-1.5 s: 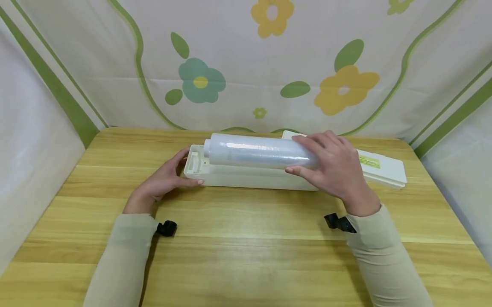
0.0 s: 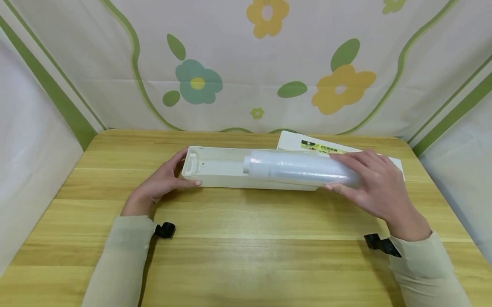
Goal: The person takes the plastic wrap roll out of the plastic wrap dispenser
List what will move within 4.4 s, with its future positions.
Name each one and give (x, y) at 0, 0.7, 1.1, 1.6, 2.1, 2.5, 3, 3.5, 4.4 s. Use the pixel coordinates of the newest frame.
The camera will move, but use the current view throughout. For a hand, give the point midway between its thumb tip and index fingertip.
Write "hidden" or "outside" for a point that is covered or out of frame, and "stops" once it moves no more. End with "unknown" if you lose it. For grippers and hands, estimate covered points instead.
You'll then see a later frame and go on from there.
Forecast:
plastic wrap roll: (303, 169) (307, 174) (308, 181) (305, 189) (302, 194) stops
right hand: (332, 173) (337, 178) (337, 184) (334, 191) (329, 195) stops

